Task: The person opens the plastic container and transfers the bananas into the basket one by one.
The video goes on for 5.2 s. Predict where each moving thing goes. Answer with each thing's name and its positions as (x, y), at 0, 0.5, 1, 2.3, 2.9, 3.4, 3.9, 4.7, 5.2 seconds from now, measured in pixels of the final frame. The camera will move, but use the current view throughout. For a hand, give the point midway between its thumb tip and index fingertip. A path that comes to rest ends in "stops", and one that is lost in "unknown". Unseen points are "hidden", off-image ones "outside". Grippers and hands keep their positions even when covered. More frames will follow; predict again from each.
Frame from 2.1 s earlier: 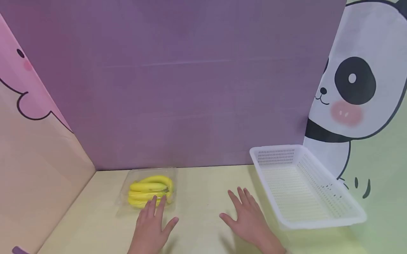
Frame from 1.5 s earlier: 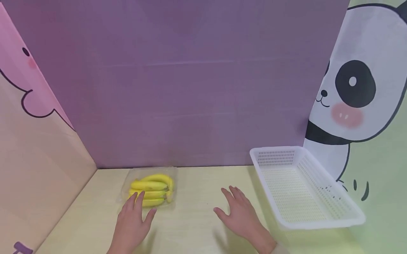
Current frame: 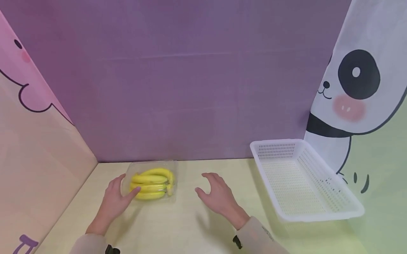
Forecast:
clear plastic clamshell container: (150, 181) (150, 181) (150, 181) (155, 182) (156, 182) (158, 182) (160, 183) (168, 181) (175, 181)
bunch of three yellow bananas: (149, 187) (149, 187) (149, 187) (152, 188) (154, 188) (155, 188) (158, 189) (166, 188) (172, 187)
single yellow banana: (161, 171) (161, 171) (161, 171) (164, 173) (166, 173) (168, 173) (171, 174) (178, 172) (184, 172)
left hand: (129, 180) (128, 182) (129, 182) (132, 184) (134, 184) (136, 185) (139, 185) (148, 184) (154, 183)
right hand: (194, 180) (186, 180) (180, 180) (169, 181) (170, 180) (172, 181) (175, 181) (183, 180) (188, 179)

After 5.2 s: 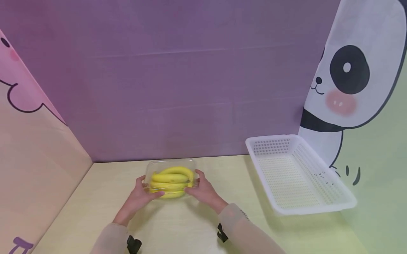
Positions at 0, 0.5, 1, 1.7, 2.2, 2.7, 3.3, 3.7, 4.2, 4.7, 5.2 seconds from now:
clear plastic clamshell container: (171, 179) (176, 179) (180, 178) (188, 178) (194, 178) (198, 180) (201, 183) (204, 186) (205, 188) (206, 191) (207, 194)
bunch of three yellow bananas: (169, 186) (173, 184) (178, 184) (187, 183) (192, 184) (195, 186) (199, 189) (202, 193) (203, 195) (204, 197) (205, 201)
single yellow banana: (181, 170) (185, 169) (190, 169) (197, 168) (203, 169) (207, 171) (211, 174) (213, 176) (214, 178) (215, 180) (217, 183)
left hand: (151, 182) (156, 181) (160, 181) (168, 180) (173, 180) (175, 182) (180, 186) (182, 189) (183, 191) (184, 194) (184, 197)
right hand: (185, 177) (190, 177) (195, 176) (203, 176) (209, 177) (212, 180) (216, 183) (219, 186) (221, 189) (222, 191) (224, 194)

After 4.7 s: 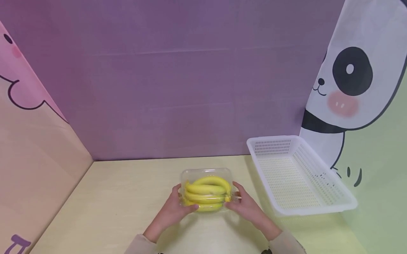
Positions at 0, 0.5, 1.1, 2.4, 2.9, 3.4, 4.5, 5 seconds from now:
right hand: (222, 191) (224, 194) (226, 197) (213, 199) (214, 198) (214, 198) (215, 196) (215, 193)

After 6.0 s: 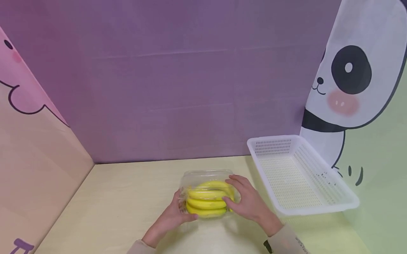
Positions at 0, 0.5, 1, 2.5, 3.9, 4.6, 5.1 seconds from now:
clear plastic clamshell container: (209, 195) (209, 194) (210, 194) (210, 194) (211, 188) (211, 186) (211, 189)
right hand: (219, 188) (219, 186) (219, 181) (226, 168) (228, 164) (227, 170) (225, 174)

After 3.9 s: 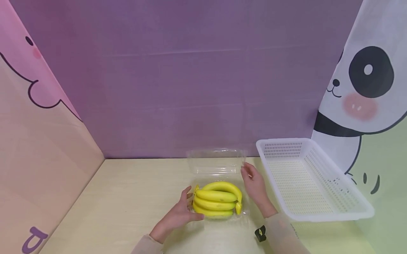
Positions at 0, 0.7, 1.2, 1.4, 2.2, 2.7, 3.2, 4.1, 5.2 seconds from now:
right hand: (236, 165) (234, 171) (232, 175) (231, 176) (232, 181) (229, 183) (223, 186) (212, 191) (205, 199)

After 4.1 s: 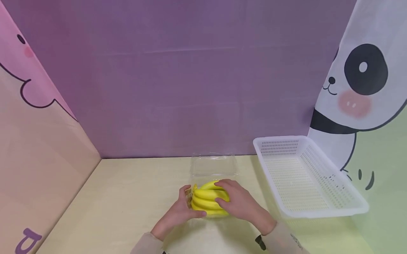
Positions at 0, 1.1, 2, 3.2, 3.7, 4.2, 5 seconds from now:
bunch of three yellow bananas: (212, 202) (212, 202) (212, 201) (211, 197) (214, 194) (215, 193) (224, 181)
right hand: (209, 190) (203, 198) (204, 198) (207, 191) (209, 187) (209, 186) (219, 175)

